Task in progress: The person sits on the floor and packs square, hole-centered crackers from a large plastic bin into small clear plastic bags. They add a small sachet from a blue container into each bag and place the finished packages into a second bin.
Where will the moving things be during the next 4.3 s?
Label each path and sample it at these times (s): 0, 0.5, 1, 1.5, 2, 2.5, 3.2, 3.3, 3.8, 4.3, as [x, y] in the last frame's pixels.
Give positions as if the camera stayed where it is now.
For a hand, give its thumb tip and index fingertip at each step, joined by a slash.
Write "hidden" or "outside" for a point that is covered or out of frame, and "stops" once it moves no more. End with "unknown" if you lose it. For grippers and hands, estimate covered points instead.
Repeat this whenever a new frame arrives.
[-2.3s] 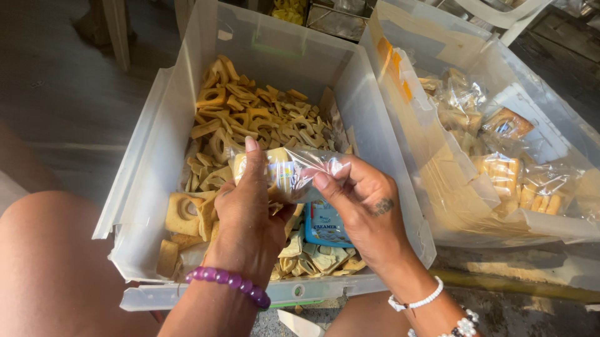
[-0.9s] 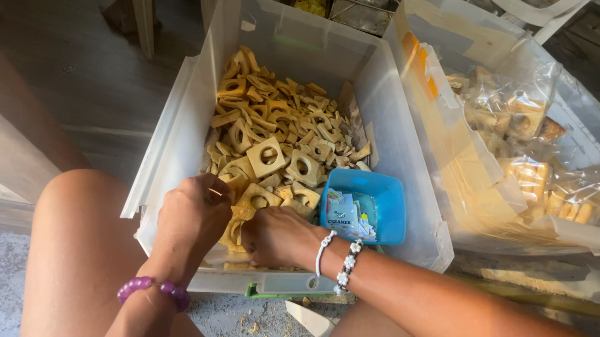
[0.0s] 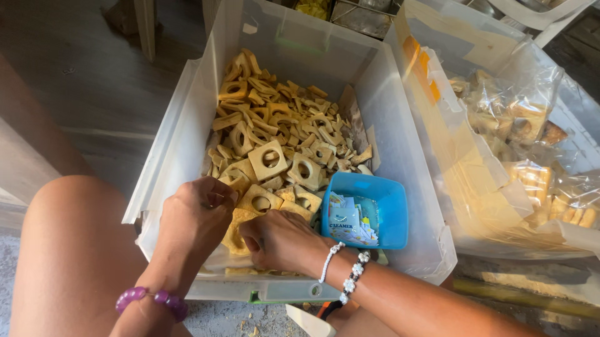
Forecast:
small clear plastic bag: hidden [249, 219] [265, 180] [292, 172] [325, 220] [412, 220] [326, 172] [324, 168] [265, 175] [300, 140]
left hand: [228, 198]/[227, 193] [222, 161]/[238, 215] [261, 160]/[268, 172] [298, 161]/[299, 182] [312, 101]/[303, 164] [332, 116]/[343, 154] [297, 127]/[298, 126] [297, 121]/[296, 127] [296, 114]/[301, 127] [272, 114]/[283, 141]
right hand: [263, 250]/[262, 250] [274, 171]/[272, 177] [280, 249]/[291, 242] [332, 179]/[315, 180] [366, 134]/[354, 146] [406, 134]/[398, 144] [361, 146]/[363, 130] [357, 146]/[352, 118] [391, 155]/[360, 175] [316, 176]/[291, 150]

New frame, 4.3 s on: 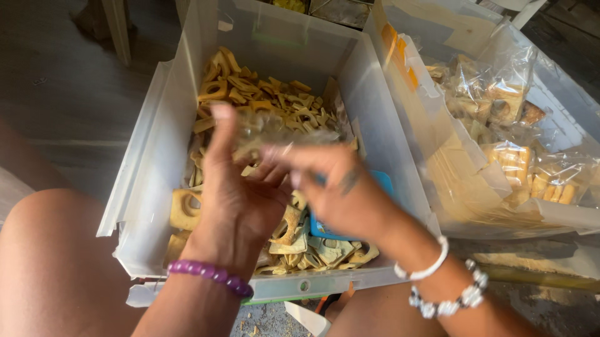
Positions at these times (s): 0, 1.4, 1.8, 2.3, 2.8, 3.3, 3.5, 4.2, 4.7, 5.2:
small clear plastic bag: [272, 140] [227, 202] [238, 199] [253, 198] [258, 203] [243, 144] [231, 111] [215, 113] [212, 103] [227, 101]
pair of square holed crackers: [249, 154] [249, 154] [249, 154] [249, 154] [254, 155] [271, 132] [290, 102] [276, 145] [277, 138] [277, 134]
left hand: [241, 116]/[258, 141] [198, 174]/[206, 176] [208, 170]/[216, 172] [219, 171]/[228, 173] [225, 177]/[231, 176] [203, 139]/[212, 134] [187, 112]/[195, 111] [185, 96]/[202, 92] [172, 84]/[191, 79] [194, 80]/[214, 78]
right hand: [288, 177]/[262, 152] [333, 132]/[318, 126] [309, 105]/[305, 104] [239, 101]/[243, 100] [267, 171]/[240, 141] [269, 156]/[266, 125] [294, 133]/[301, 92] [284, 180]/[285, 117] [282, 178]/[296, 114] [303, 165]/[290, 99]

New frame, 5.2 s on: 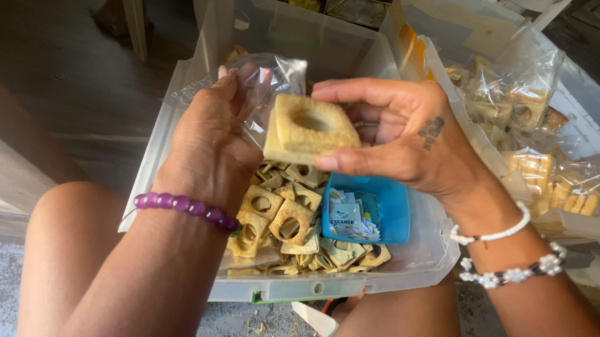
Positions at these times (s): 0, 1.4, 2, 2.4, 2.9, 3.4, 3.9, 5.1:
small clear plastic bag: [253, 94] [302, 81] [320, 89] [332, 76] [328, 85] [305, 85] [303, 85] [319, 69]
pair of square holed crackers: [310, 129] [290, 75] [303, 69] [326, 62] [317, 80] [295, 81] [293, 82] [302, 80]
left hand: [222, 72]/[241, 70] [360, 54]/[366, 77] outside/[328, 34] [268, 0]/[326, 47] [281, 42]/[300, 66] [256, 53]/[289, 73] [252, 59]/[290, 77] [239, 61]/[304, 85]
right hand: [337, 161]/[322, 93] [350, 108]/[349, 80] [341, 116]/[337, 74] [357, 84]/[365, 55] [361, 88]/[366, 53] [337, 127]/[333, 90] [328, 122]/[314, 93] [409, 16]/[400, 1]

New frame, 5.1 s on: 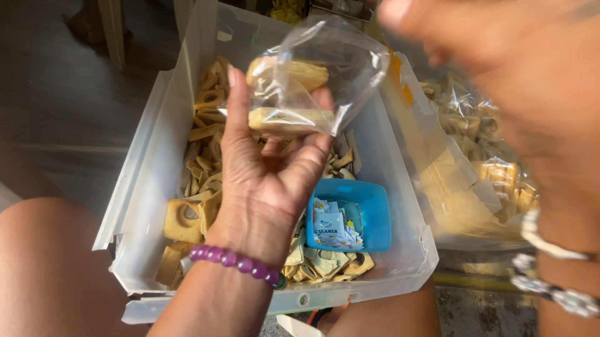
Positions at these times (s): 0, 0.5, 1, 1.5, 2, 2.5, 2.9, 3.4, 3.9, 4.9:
small clear plastic bag: [305, 84] [268, 95] [281, 94] [277, 130] [249, 129] [235, 121] [244, 109] [258, 92] [197, 79] [220, 85]
pair of square holed crackers: [288, 96] [263, 97] [266, 97] [275, 120] [232, 136] [215, 132] [223, 125] [238, 96] [179, 93] [199, 102]
square holed cracker: hidden hidden hidden hidden hidden [302, 136] [333, 36] [266, 95] [198, 85] [218, 92]
left hand: [225, 77]/[290, 99] [216, 73]/[264, 86] [219, 68]/[257, 86] [243, 89]/[267, 101] [205, 108]/[221, 137] [176, 111]/[214, 133] [180, 99]/[223, 118] [197, 68]/[237, 92] [114, 63]/[168, 82] [136, 78]/[194, 87]
right hand: [389, 41]/[381, 26] [297, 90]/[294, 81] [321, 116]/[317, 65] [247, 146]/[239, 155] [329, 97]/[320, 93] [303, 143]/[303, 135] [374, 37]/[364, 21] [302, 110]/[293, 78] [317, 133]/[314, 124] [227, 265]/[228, 234]

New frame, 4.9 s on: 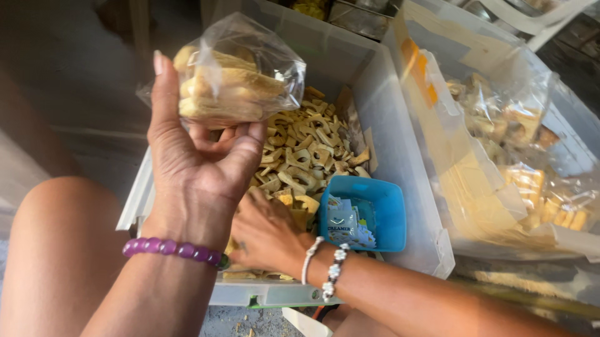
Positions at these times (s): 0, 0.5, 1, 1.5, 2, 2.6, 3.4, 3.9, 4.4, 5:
small clear plastic bag: [239, 77] [246, 83] [282, 88] [279, 94] [299, 97] [319, 87] [344, 70] [308, 62] [296, 88] [236, 164]
pair of square holed crackers: [217, 94] [227, 98] [263, 99] [261, 97] [278, 97] [301, 86] [325, 58] hidden hidden hidden
square holed cracker: [236, 84] [246, 89] [280, 91] [278, 91] [297, 92] [327, 85] hidden hidden hidden hidden
square holed cracker: hidden hidden [339, 62] [329, 85] [353, 87] [364, 88] hidden hidden hidden hidden
left hand: [158, 66]/[211, 79] [177, 74]/[224, 90] [217, 69]/[258, 89] [241, 57]/[255, 70] [262, 44]/[276, 64] [314, 40]/[311, 57] [380, 27]/[353, 44] [308, 14]/[289, 26] [309, 54]/[265, 48] [203, 132]/[213, 162]
right hand: [236, 258]/[239, 227] [258, 210]/[261, 208] [372, 52]/[356, 20] [364, 103]/[362, 66] [380, 99]/[387, 71] [389, 112]/[389, 94] [394, 101]/[396, 75] [347, 114]/[342, 85] [362, 86]/[342, 111] [358, 203]/[353, 199]

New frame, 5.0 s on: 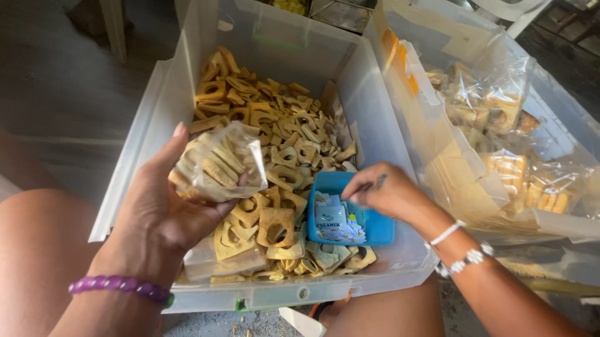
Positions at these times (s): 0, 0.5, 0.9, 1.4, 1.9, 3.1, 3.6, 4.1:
small clear plastic bag: [220, 164] [237, 170] [263, 163] [269, 163] [361, 97] [511, 127] stops
small sachet: hidden [332, 202] [269, 173] [262, 175] hidden hidden hidden hidden
small clear plastic bag: hidden hidden hidden hidden hidden hidden [224, 244] [269, 189]
left hand: [183, 133]/[198, 163] [196, 144]/[224, 169] [235, 137]/[261, 139] [234, 132]/[257, 143] [373, 88]/[373, 98] [218, 241]/[212, 233] [224, 223]/[218, 220] [266, 184]/[238, 162]
right hand: [347, 197]/[342, 193] [336, 203]/[332, 202] [281, 168]/[282, 161] [278, 154]/[281, 159] [328, 165]/[316, 168] [269, 216]/[262, 217] [265, 202]/[256, 222] [281, 174]/[279, 174]

